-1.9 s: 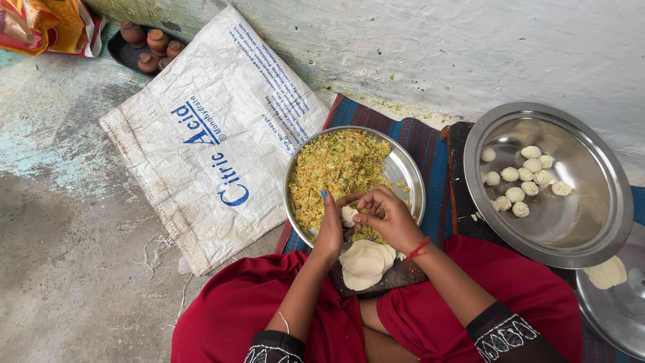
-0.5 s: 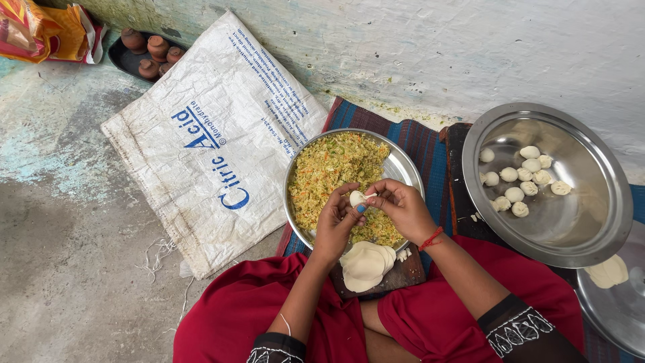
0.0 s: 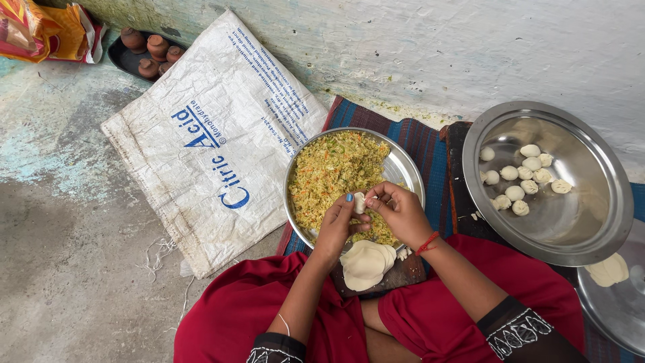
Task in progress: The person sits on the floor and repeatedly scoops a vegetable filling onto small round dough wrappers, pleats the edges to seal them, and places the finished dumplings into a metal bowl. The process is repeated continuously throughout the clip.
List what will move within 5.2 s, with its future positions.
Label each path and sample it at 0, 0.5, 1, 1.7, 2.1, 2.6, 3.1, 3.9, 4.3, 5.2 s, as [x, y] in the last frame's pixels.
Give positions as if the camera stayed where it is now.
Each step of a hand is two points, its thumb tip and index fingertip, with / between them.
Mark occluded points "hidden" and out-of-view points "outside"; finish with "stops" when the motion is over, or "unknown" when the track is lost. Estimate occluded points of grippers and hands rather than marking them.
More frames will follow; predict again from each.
round white dumpling: [359, 203] [362, 211] [363, 211] [351, 208] [354, 207] [350, 203] [370, 210] [515, 157] stops
round dough wrapper: [364, 265] [364, 265] [364, 265] [364, 265] [364, 265] [364, 265] [364, 265] [361, 261] [359, 259] [344, 200]
small dough scrap: hidden hidden hidden [399, 212] [408, 251] [404, 252] hidden hidden hidden hidden
left hand: [350, 197]/[365, 196] [352, 200]/[371, 220] [352, 202]/[368, 207] [340, 196]/[366, 201] [362, 205]/[367, 207] [329, 188]/[365, 194] [332, 197]/[363, 201] [311, 187]/[349, 185] [311, 187]/[350, 188] [346, 202]/[346, 195]
right hand: [366, 199]/[365, 198] [376, 205]/[368, 202] [379, 215]/[373, 216] [397, 217]/[396, 211] [409, 255]/[411, 249] [406, 250]/[405, 252] [360, 218]/[358, 194] [361, 251]/[364, 239] [363, 266]/[365, 261] [371, 226]/[364, 206]

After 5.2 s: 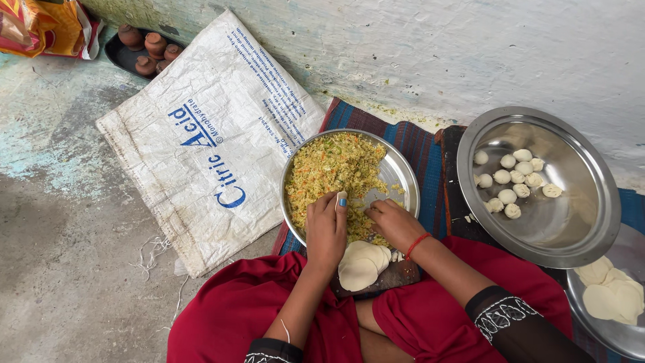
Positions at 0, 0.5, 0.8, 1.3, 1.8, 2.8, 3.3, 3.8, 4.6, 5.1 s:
round dough wrapper: [340, 201] [335, 210] [336, 212] [339, 214] [340, 212] [347, 214] [346, 212] [349, 211] [347, 213] [351, 219]
pinch of vegetable filling: hidden hidden hidden hidden [364, 210] [348, 207] [348, 211] [350, 212] stops
left hand: [342, 203]/[341, 196] [320, 198]/[336, 205] [322, 199]/[339, 207] [325, 200]/[339, 209] [324, 200]/[336, 202] [335, 203]/[346, 203] [336, 203]/[349, 202] [342, 202]/[352, 203] [346, 206]/[354, 202] [356, 214]/[361, 210]
right hand: [366, 227]/[360, 207] [366, 210]/[363, 192] [369, 202]/[363, 194] [362, 209]/[358, 195] [366, 210]/[354, 200] [355, 213]/[346, 198] [355, 202]/[352, 198] [364, 214]/[363, 206] [368, 207]/[361, 203] [365, 218]/[367, 212]

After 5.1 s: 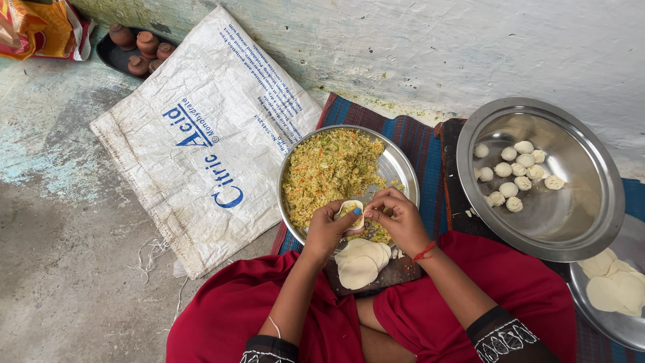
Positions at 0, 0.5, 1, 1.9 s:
pinch of vegetable filling: [350, 213] [356, 220] [359, 222] hidden

